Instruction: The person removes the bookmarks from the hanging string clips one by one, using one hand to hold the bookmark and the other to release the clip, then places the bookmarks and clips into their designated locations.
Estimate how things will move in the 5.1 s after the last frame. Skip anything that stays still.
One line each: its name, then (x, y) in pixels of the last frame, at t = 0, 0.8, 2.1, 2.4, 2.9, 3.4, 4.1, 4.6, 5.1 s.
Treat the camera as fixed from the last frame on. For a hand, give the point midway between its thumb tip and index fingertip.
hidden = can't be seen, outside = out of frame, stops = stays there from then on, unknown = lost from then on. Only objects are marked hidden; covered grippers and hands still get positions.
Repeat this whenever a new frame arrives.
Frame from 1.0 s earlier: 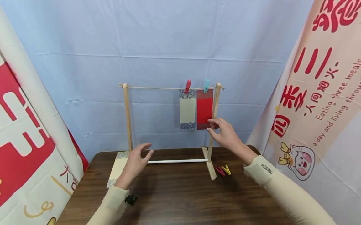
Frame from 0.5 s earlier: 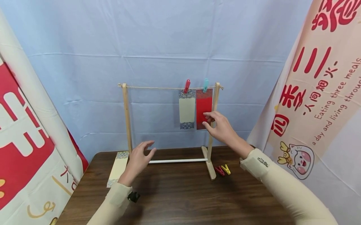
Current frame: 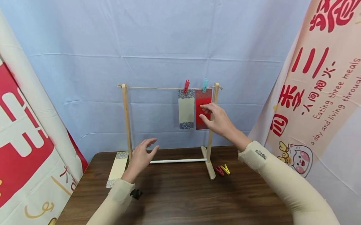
left hand: (163, 143) (167, 139) (174, 134) (176, 132) (177, 130) (178, 129) (181, 129) (184, 129) (185, 129)
right hand: (204, 112) (200, 99) (195, 86) (195, 86) (194, 86) (193, 86) (193, 84) stops

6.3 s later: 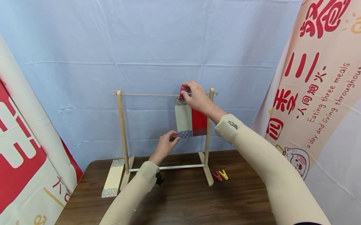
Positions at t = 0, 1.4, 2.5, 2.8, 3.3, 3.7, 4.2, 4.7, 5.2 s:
pale green bookmark with blue patterned ends: (184, 117) (183, 118) (181, 117) (180, 117) (179, 117) (179, 119) (177, 120) (174, 121) (172, 122)
left hand: (184, 136) (183, 137) (181, 136) (180, 137) (179, 137) (178, 139) (177, 140) (175, 141) (173, 143)

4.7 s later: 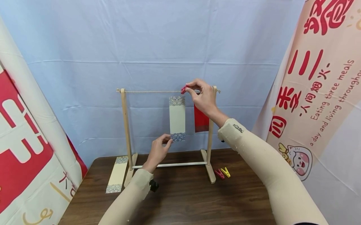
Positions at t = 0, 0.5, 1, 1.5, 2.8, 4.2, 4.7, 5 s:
pale green bookmark with blue patterned ends: (177, 119) (175, 120) (173, 121) (168, 122) (155, 129) (143, 134) (139, 139) (135, 141)
red clothespin: (184, 90) (185, 90) (188, 92) (191, 95) (202, 110) (209, 123) (210, 130) (211, 134)
left hand: (177, 139) (175, 140) (173, 142) (169, 144) (155, 149) (143, 156) (138, 160) (135, 163)
right hand: (190, 87) (191, 88) (194, 91) (197, 94) (204, 110) (211, 123) (214, 130) (214, 134)

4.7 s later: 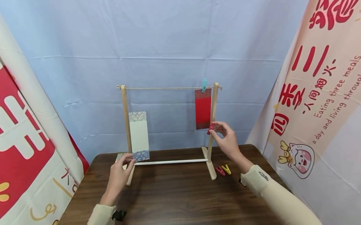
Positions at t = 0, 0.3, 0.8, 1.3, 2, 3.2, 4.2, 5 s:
pale green bookmark with blue patterned ends: (139, 136) (136, 138) (133, 142) (128, 144) (124, 148) (116, 157) (114, 162) (114, 167)
red clothespin: (211, 128) (213, 132) (215, 137) (216, 142) (219, 147) (222, 156) (224, 164) (223, 168)
left hand: (139, 158) (136, 160) (132, 163) (127, 166) (123, 169) (114, 177) (110, 181) (110, 184)
right hand: (215, 128) (216, 131) (218, 137) (219, 141) (221, 147) (225, 156) (227, 164) (228, 167)

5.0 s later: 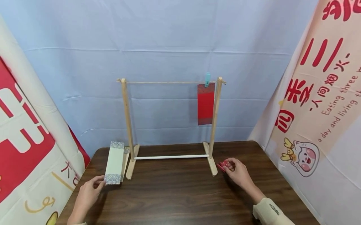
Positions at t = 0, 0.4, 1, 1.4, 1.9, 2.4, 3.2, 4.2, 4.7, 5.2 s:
red clothespin: (224, 164) (224, 166) (226, 168) (226, 169) (227, 171) (226, 172) (226, 172) (226, 172) (226, 171) (226, 176)
right hand: (229, 164) (230, 166) (230, 169) (231, 171) (231, 172) (230, 173) (230, 173) (230, 173) (229, 169) (228, 165)

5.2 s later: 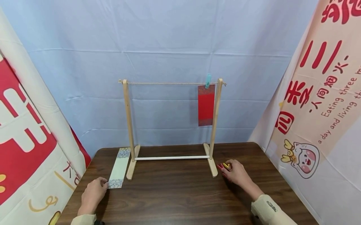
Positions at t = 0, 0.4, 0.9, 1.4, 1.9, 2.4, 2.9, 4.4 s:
left hand: (112, 182) (114, 179) (117, 175) (122, 171) (127, 167) (132, 162) (136, 159) (150, 150)
right hand: (228, 166) (227, 163) (225, 160) (225, 156) (225, 153) (225, 151) (224, 148) (224, 137)

